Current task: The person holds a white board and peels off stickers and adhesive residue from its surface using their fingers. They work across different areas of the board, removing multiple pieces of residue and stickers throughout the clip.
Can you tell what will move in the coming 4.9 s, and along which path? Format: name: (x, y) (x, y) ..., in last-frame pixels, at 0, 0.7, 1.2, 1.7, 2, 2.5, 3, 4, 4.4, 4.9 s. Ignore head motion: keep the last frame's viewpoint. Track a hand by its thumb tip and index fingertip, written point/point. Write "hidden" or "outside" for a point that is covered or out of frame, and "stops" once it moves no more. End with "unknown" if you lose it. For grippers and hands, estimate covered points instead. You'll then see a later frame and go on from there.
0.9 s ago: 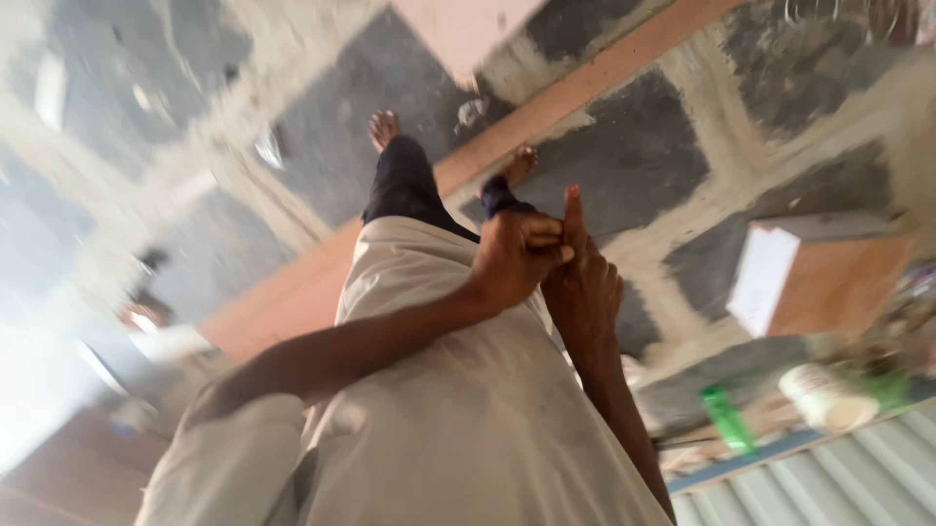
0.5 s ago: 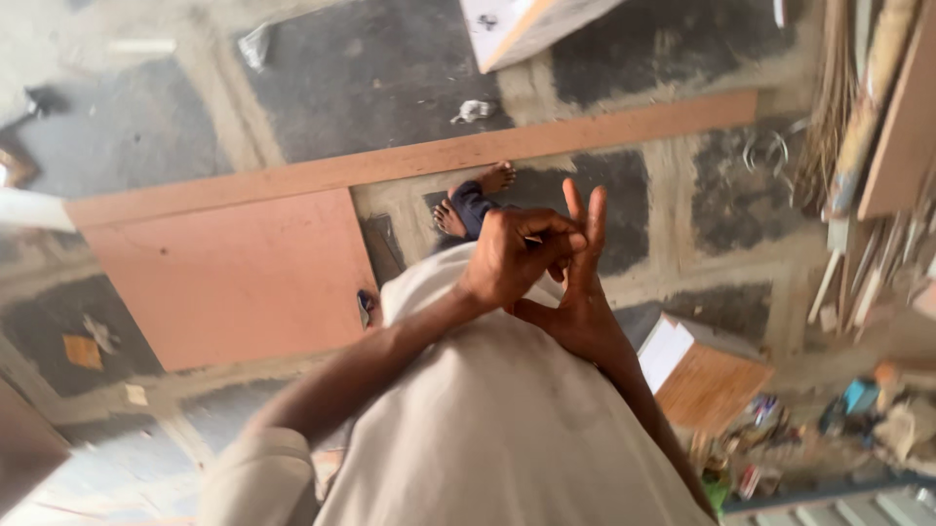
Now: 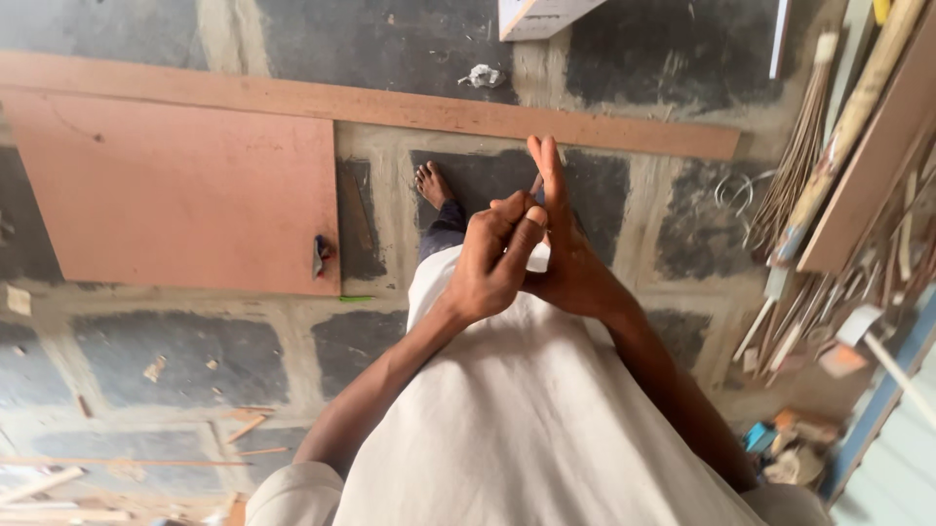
left hand: (534, 216)/(537, 230) (657, 268)/(665, 258) (612, 281)/(609, 269) (600, 320)/(603, 305) (596, 321)/(577, 296) (591, 304)/(592, 274) (586, 302)/(588, 282) (561, 249)/(562, 281) (578, 291)/(590, 237) (626, 269)/(623, 245)
right hand: (493, 272)/(554, 141) (781, 311)/(694, 357) (616, 347)/(632, 299) (589, 325)/(596, 315) (599, 325)/(590, 309) (612, 342)/(590, 302) (574, 356)/(578, 313) (573, 348)/(588, 303) (583, 342)/(584, 279) (594, 330)/(606, 296)

